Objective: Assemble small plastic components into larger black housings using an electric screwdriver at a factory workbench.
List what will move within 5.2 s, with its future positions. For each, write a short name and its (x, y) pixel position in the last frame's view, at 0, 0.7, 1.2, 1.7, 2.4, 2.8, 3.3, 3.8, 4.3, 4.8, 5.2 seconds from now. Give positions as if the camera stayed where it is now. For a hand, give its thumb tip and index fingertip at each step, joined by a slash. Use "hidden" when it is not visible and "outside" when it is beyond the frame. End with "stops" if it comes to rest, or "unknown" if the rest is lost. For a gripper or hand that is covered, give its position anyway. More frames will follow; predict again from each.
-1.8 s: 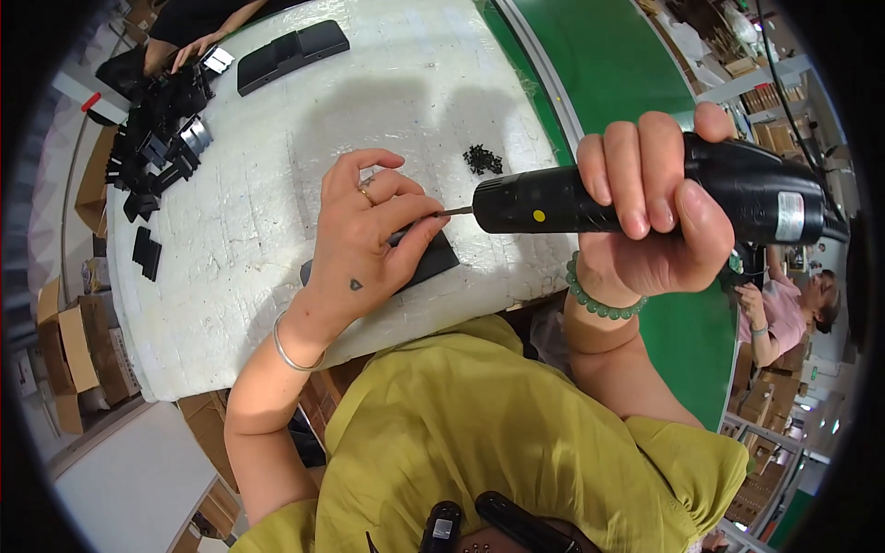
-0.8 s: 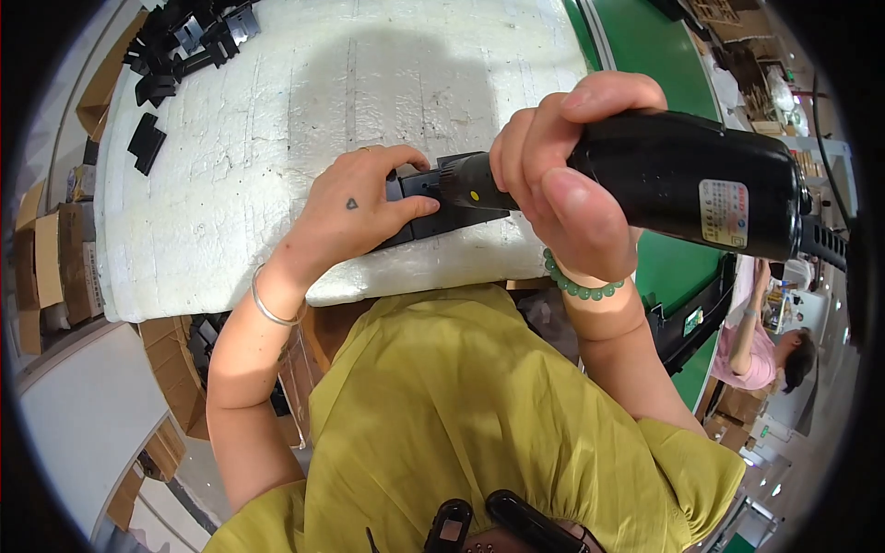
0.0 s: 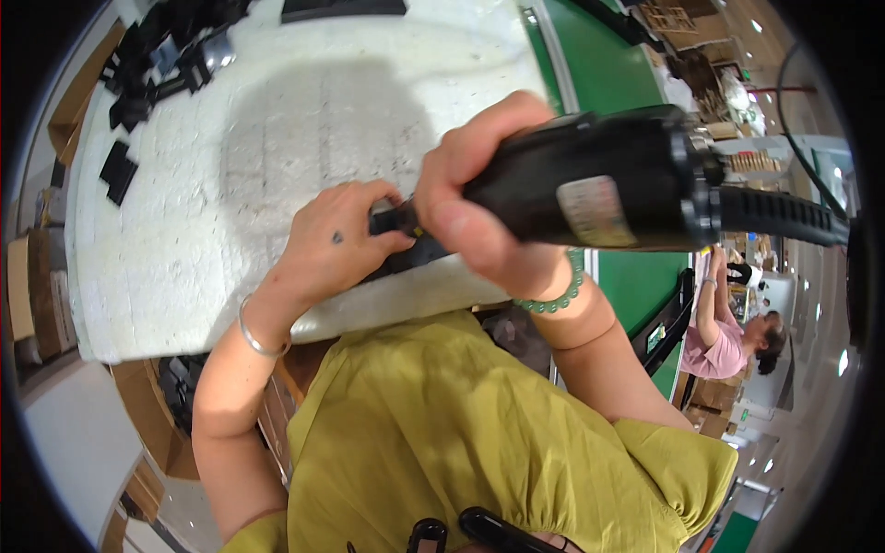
black electric screwdriver: (567, 182) (601, 106) (657, 141) (672, 167) (597, 265) (558, 295) (547, 293) (586, 241) (530, 230) (518, 173) (555, 198)
black plastic housing: (404, 241) (412, 228) (413, 232) (413, 232) (404, 230) (401, 230) (408, 228) (346, 137) (402, 271) (160, 270) (121, 241)
left hand: (403, 242)/(392, 212) (405, 205)/(397, 166) (494, 150)/(499, 141) (495, 165)/(495, 153) (395, 219)/(384, 162) (402, 238)/(382, 201) (407, 237)/(387, 201) (341, 190)/(313, 146) (167, 273)/(235, 211) (154, 303)/(146, 291) (313, 41)/outside
right hand: (420, 216)/(461, 158) (576, 89)/(584, 73) (666, 128)/(673, 99) (691, 166)/(704, 125) (574, 297)/(618, 226) (505, 323)/(554, 270) (481, 315)/(529, 262) (578, 237)/(589, 136) (463, 312)/(457, 189) (447, 199)/(449, 137) (473, 198)/(507, 143)

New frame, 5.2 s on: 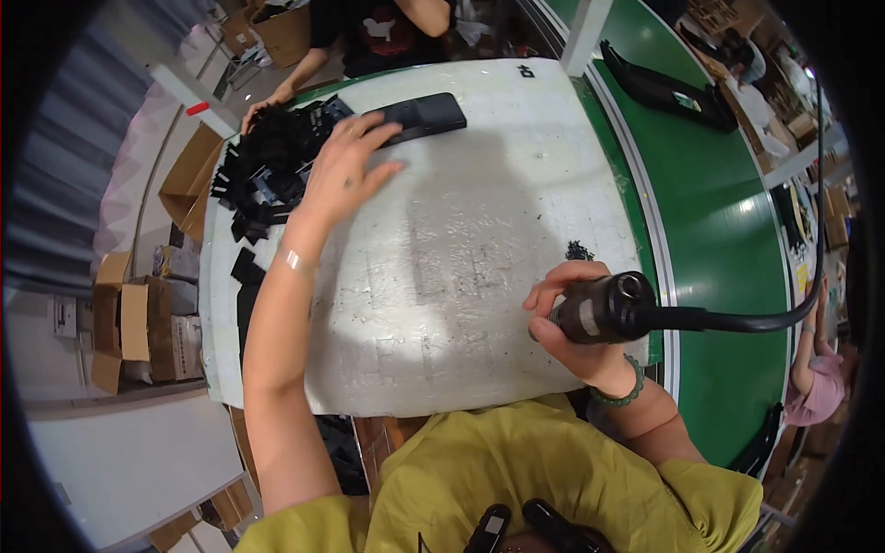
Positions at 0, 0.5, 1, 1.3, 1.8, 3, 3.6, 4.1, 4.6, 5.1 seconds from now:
black electric screwdriver: (597, 310) (666, 223) (648, 181) (686, 243) (676, 352) (566, 349) (632, 323) (663, 225) (680, 240) (712, 266)
black plastic housing: (412, 119) (424, 129) (496, 333) (496, 333) (496, 333) (488, 340) (492, 338) (513, 337) (529, 334) (529, 334)
left hand: (394, 170)/(388, 131) (420, 162)/(415, 110) (482, 364)/(499, 300) (521, 260)/(540, 235) (531, 297)/(533, 286) (499, 330)/(486, 301) (494, 335)/(484, 303) (506, 315)/(497, 277) (557, 274)/(562, 250) (575, 260)/(578, 252)
right hand: (529, 315)/(551, 268) (624, 212)/(646, 175) (626, 169)/(634, 136) (699, 240)/(710, 166) (679, 419)/(743, 366) (500, 352)/(525, 313) (619, 320)/(634, 259) (632, 214)/(643, 188) (657, 226)/(671, 194) (714, 256)/(733, 210)

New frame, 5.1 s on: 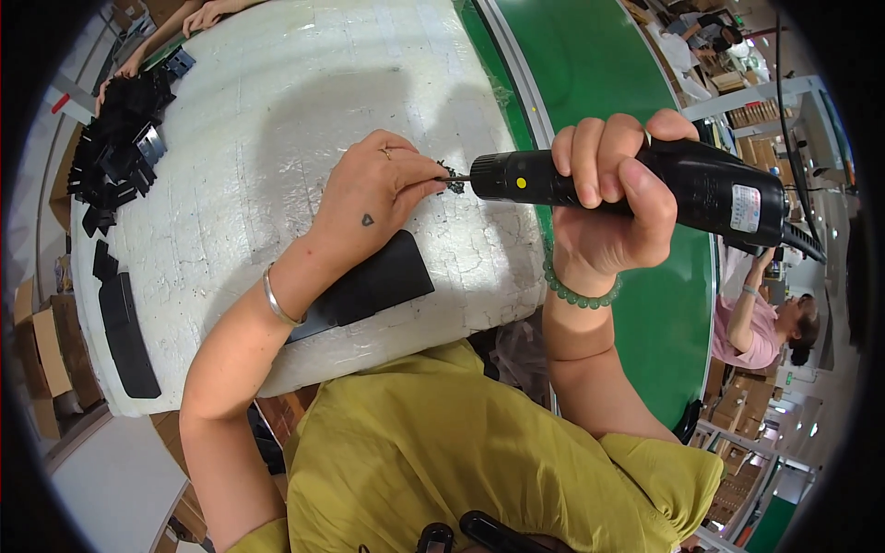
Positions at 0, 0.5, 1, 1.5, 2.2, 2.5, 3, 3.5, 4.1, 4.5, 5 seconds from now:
black electric screwdriver: (632, 182) (614, 311) (448, 395) (391, 416) (475, 345) (358, 259) (405, 288) (490, 203) (561, 132) (520, 123) (518, 126)
black plastic housing: (126, 336) (126, 336) (126, 336) (126, 336) (126, 336) (126, 336) (126, 336) (126, 336) (161, 458) hidden hidden
black plastic housing: (359, 288) (359, 288) (338, 294) (337, 295) (305, 254) (256, 289) (305, 351) (148, 299) (174, 449) hidden hidden
left hand: (437, 186)/(440, 177) (411, 225)/(417, 208) (358, 290)/(339, 237) (363, 288)/(341, 250) (323, 261)/(305, 211) (289, 288)/(277, 236) (126, 304)/(189, 277) (172, 338)/(165, 319) (179, 480)/(166, 461) (250, 417)/(247, 411) (333, 394)/(335, 395)
right hand: (634, 167)/(664, 106) (598, 342)/(688, 284) (436, 410)/(454, 381) (356, 427)/(387, 394) (398, 365)/(442, 262) (309, 320)/(315, 233) (368, 367)/(351, 281) (452, 192)/(448, 127) (544, 91)/(538, 59) (502, 84)/(497, 53) (507, 93)/(511, 86)

